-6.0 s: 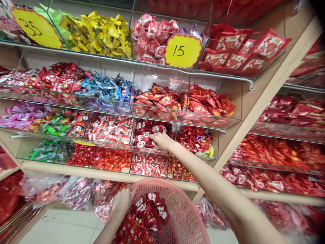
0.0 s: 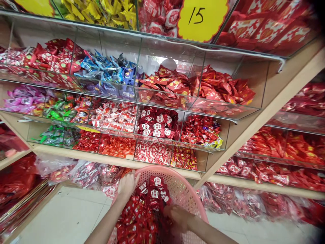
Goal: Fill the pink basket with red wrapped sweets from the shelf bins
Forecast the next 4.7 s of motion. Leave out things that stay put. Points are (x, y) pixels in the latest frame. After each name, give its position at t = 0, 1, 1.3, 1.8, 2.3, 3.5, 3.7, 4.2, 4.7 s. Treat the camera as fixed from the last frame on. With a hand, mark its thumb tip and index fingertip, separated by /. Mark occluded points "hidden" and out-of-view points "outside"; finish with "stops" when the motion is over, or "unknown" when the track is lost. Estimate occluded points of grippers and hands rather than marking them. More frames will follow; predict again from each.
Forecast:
red wrapped sweet: (167, 216) (144, 178) (144, 145) (144, 115) (152, 118) hidden hidden hidden hidden
dark red sweet with white label: hidden hidden hidden hidden hidden (153, 128) (160, 123) (163, 184) hidden
right hand: (173, 230)/(166, 219) (145, 179)/(144, 178) (143, 152)/(141, 152) (142, 116)/(147, 119) (150, 116)/(150, 121) (148, 125)/(153, 130) (154, 121)/(158, 127) (162, 181)/(165, 186) unknown

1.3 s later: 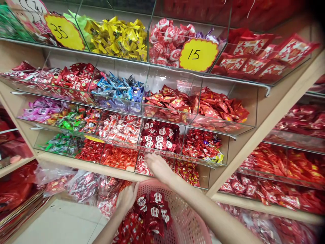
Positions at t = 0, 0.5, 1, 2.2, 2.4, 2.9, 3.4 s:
red wrapped sweet: (148, 157) (149, 127) (156, 131) hidden hidden hidden hidden
dark red sweet with white label: hidden hidden hidden (156, 140) (163, 136) (165, 200) hidden
right hand: (146, 164)/(144, 163) (146, 128)/(151, 131) (154, 129)/(154, 133) (152, 137)/(156, 142) (158, 134)/(162, 139) (164, 196)/(167, 203) unknown

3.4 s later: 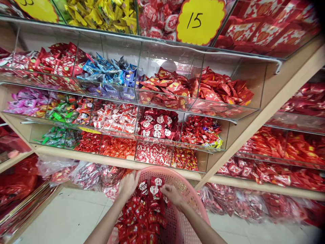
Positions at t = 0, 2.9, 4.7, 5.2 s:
left hand: (140, 172)/(137, 175) (144, 191)/(146, 180) unknown

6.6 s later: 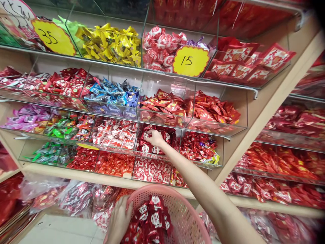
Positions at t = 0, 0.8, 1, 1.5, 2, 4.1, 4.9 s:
dark red sweet with white label: (147, 136) (144, 141) (146, 141) (159, 205) (152, 214) stops
left hand: (130, 202)/(130, 197) (130, 203)/(130, 197) (130, 203)/(131, 196) (131, 204)/(131, 196) (131, 203)/(132, 196) (138, 203)/(141, 203) (133, 197)/(131, 193)
right hand: (145, 140)/(145, 136) (142, 151)/(143, 143) (144, 146)/(145, 138) (155, 211)/(158, 205) (150, 221)/(150, 212) (156, 222)/(152, 206) (160, 138)/(157, 133)

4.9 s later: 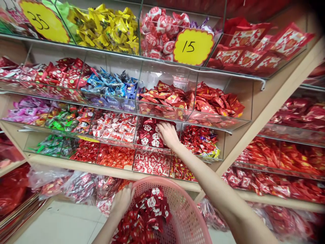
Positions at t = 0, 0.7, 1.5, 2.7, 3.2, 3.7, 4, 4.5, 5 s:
dark red sweet with white label: hidden hidden (146, 138) (177, 222) (174, 223) (172, 224) (170, 225) (170, 220) (173, 220)
right hand: (159, 132)/(157, 126) (154, 131)/(156, 130) (144, 142)/(147, 139) (177, 228)/(175, 225) unknown

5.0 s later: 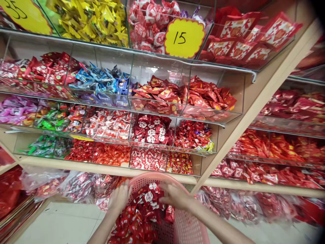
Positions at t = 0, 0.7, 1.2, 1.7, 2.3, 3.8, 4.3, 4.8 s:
dark red sweet with white label: hidden hidden hidden hidden (150, 130) (168, 201) (168, 201) (165, 195)

